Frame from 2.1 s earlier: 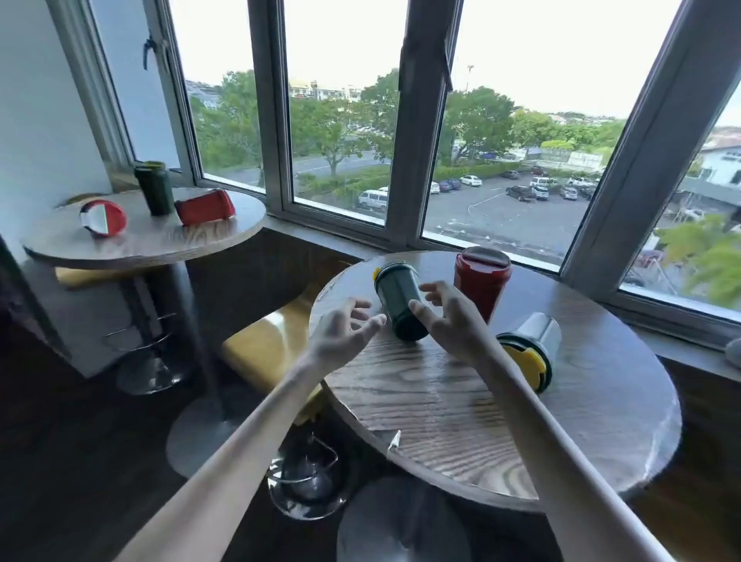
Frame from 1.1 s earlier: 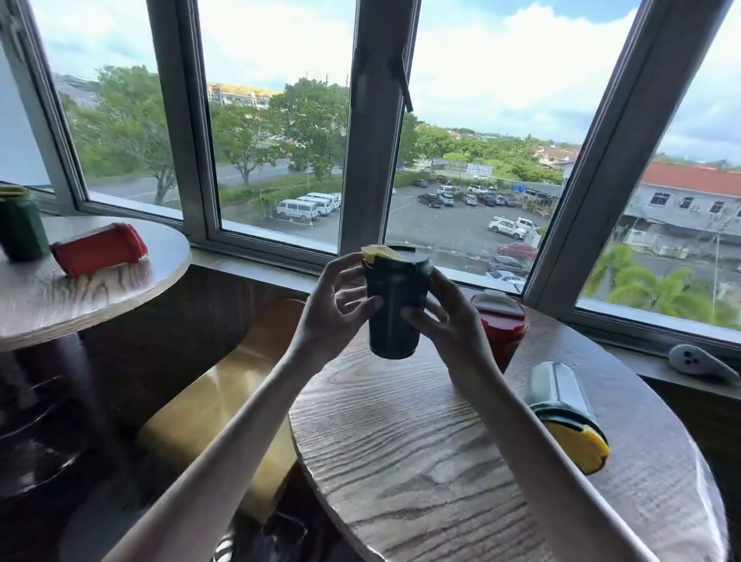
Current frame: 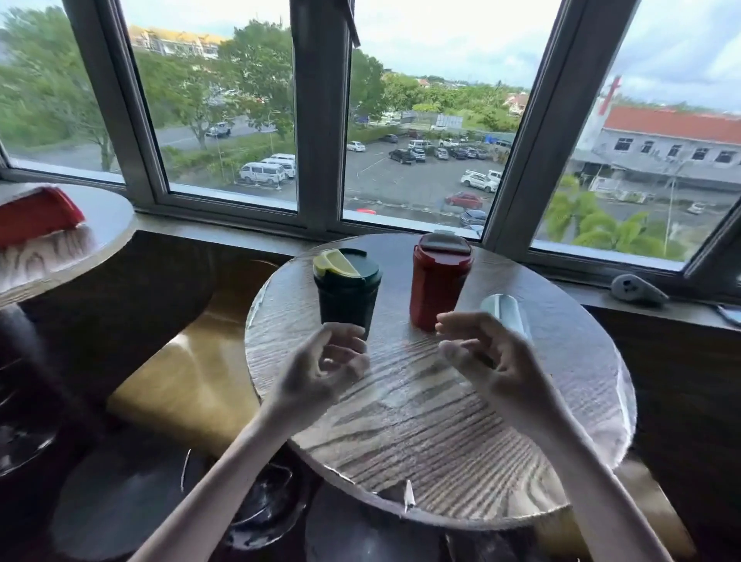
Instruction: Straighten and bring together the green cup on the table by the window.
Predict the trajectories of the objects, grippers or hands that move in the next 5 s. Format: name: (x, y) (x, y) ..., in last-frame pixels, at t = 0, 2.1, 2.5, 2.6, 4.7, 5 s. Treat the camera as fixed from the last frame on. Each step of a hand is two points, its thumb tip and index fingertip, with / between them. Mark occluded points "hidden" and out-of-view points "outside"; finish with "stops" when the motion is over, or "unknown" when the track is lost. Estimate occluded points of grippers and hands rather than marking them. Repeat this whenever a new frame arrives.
green cup with yellow lid flap: (346, 293) (346, 293) (346, 293) (346, 293) (422, 316) (429, 318)
green cup with yellow lid flap: (505, 314) hidden (542, 340) (542, 340) (494, 321) (496, 321)

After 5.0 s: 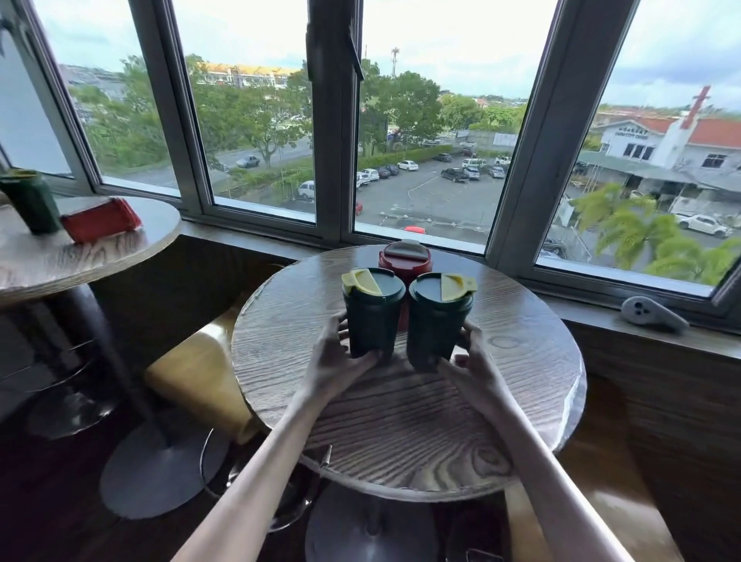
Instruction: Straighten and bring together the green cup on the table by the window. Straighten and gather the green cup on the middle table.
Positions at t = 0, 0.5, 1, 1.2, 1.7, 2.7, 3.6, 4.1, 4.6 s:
green cup with yellow lid flap: (373, 312) (370, 306) (369, 307) (370, 308) (371, 309) (371, 309) (378, 339) hidden hidden
green cup with yellow lid flap: (437, 320) (432, 319) (430, 318) (431, 317) (432, 317) (432, 317) (439, 344) hidden hidden
left hand: (383, 355)/(354, 314) (380, 345)/(347, 306) (381, 346)/(349, 307) (385, 347)/(350, 308) (380, 349)/(351, 310) (379, 349)/(347, 311) (311, 560)/(282, 520) unknown
right hand: (431, 362)/(454, 318) (424, 358)/(449, 317) (426, 355)/(448, 316) (423, 353)/(451, 317) (426, 353)/(451, 320) (422, 353)/(453, 320) (372, 537)/(374, 468) outside unknown

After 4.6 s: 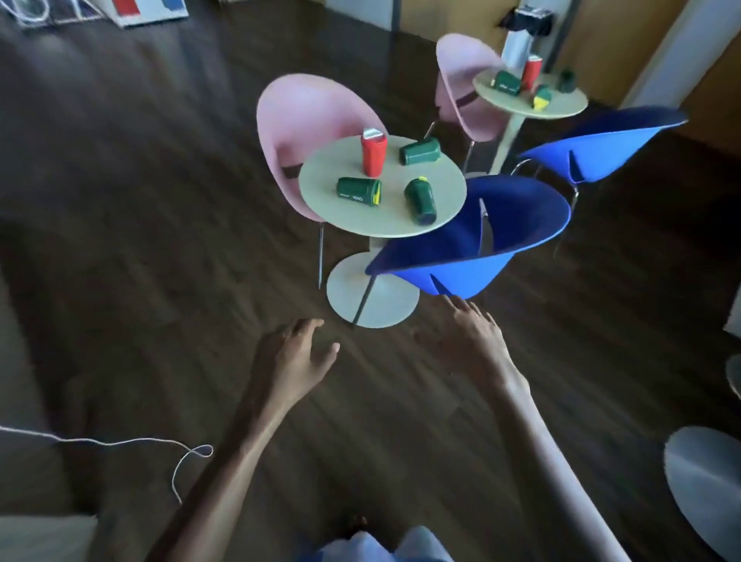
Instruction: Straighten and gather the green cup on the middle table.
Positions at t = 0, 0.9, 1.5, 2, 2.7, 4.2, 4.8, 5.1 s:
green cup with yellow lid flap: (359, 190) (359, 190) (360, 190) (362, 149) (366, 151) (348, 180) stops
green cup with yellow lid flap: (420, 200) (420, 200) (420, 200) (420, 200) (420, 200) (420, 200) (422, 181) (421, 163)
left hand: (334, 343)/(319, 329) (355, 183)/(345, 179) (346, 190)/(351, 176) (350, 154)/(351, 148) (354, 144)/(355, 141) (401, 191)/(397, 195) (417, 174)/(411, 175) (413, 166)/(409, 155)
right hand: (415, 328)/(427, 297) (382, 177)/(386, 167) (368, 196)/(380, 181) (368, 143)/(375, 126) (364, 150)/(375, 134) (426, 178)/(433, 179) (426, 175)/(434, 173) (421, 171)/(432, 158)

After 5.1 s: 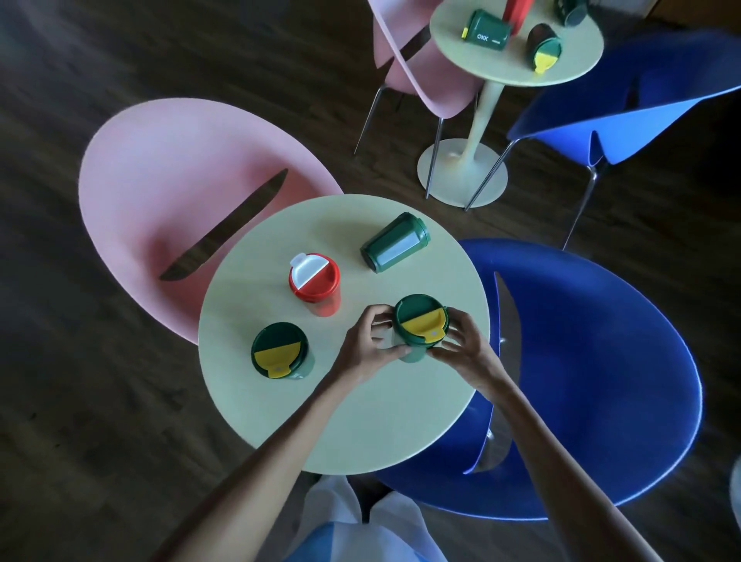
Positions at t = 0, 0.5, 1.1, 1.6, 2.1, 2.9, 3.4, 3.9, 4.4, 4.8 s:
green cup with yellow lid flap: (282, 351) (282, 351) (282, 351) (282, 351) (282, 351) (282, 351) (282, 351) (291, 352) (308, 349) (328, 340)
green cup with yellow lid flap: (418, 326) (401, 337) (407, 338) (407, 338) (407, 338) (407, 338) (407, 338) (403, 336) (390, 338) (365, 335)
green cup with yellow lid flap: (395, 241) (395, 241) (395, 241) (397, 242) (400, 241) (431, 262) stops
left hand: (410, 352)/(393, 315) (396, 366)/(379, 327) (385, 313)/(380, 295) (411, 235)/(394, 223) (409, 239)/(401, 217) (419, 284)/(414, 250) (396, 292)/(391, 271) (287, 351)/(281, 320) (298, 376)/(291, 324) (312, 363)/(319, 308)
right hand: (426, 353)/(438, 314) (405, 368)/(422, 329) (445, 329)/(441, 311) (419, 240)/(424, 251) (417, 230)/(413, 238) (439, 290)/(449, 256) (438, 294)/(449, 277) (377, 357)/(418, 307) (371, 363)/(405, 312) (345, 359)/(375, 306)

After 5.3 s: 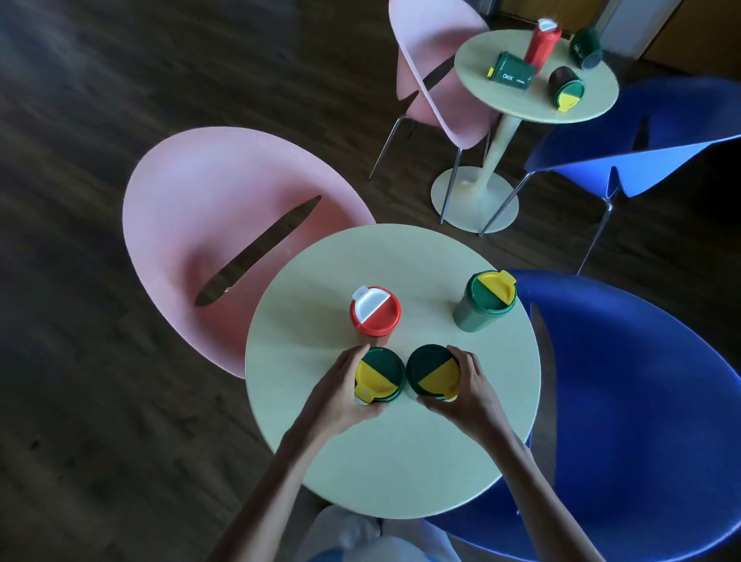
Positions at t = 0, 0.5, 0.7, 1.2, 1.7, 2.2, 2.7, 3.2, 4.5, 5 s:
green cup with yellow lid flap: (379, 374) (367, 374) (359, 367) (376, 362) stops
green cup with yellow lid flap: (433, 372) (424, 372) (413, 367) (430, 362) stops
left hand: (387, 404)/(367, 342) (379, 404)/(354, 346) (369, 398)/(342, 339) (383, 392)/(367, 331) (385, 390)/(362, 333) (391, 392)/(368, 333) (394, 391)/(366, 333) (395, 390)/(367, 337) (392, 385)/(345, 329) (393, 327)/(370, 283)
right hand: (419, 399)/(446, 348) (414, 400)/(435, 344) (401, 394)/(426, 341) (418, 387)/(443, 337) (417, 385)/(441, 334) (421, 386)/(446, 336) (424, 386)/(450, 334) (425, 386)/(455, 337) (441, 361)/(468, 326) (469, 308)/(503, 270)

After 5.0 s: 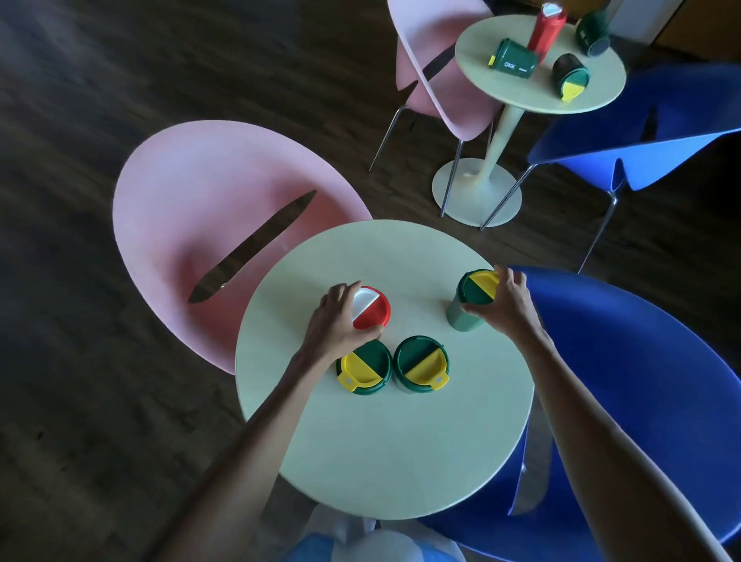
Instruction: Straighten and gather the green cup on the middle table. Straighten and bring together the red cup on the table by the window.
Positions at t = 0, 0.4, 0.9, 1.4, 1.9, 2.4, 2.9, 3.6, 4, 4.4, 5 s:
green cup with yellow lid flap: (475, 297) (440, 296) (412, 309) (416, 310) (416, 310) (416, 310) (416, 310) (416, 310) (416, 310) (416, 310) hidden
left hand: (381, 328)/(359, 282) (378, 330)/(359, 283) (380, 328)/(361, 283) (371, 317)/(339, 277) (371, 399)/(340, 347) (372, 397)/(342, 348) (375, 398)/(350, 351) (370, 396)/(334, 347) (410, 431)/(402, 405) outside/(622, 532) outside
right hand: (460, 309)/(496, 269) (429, 311)/(459, 268) (395, 333)/(418, 278) (408, 305)/(438, 274) (411, 393)/(441, 346) (418, 394)/(441, 341) (419, 396)/(441, 341) (427, 388)/(453, 344) (522, 456)/(527, 428) outside outside

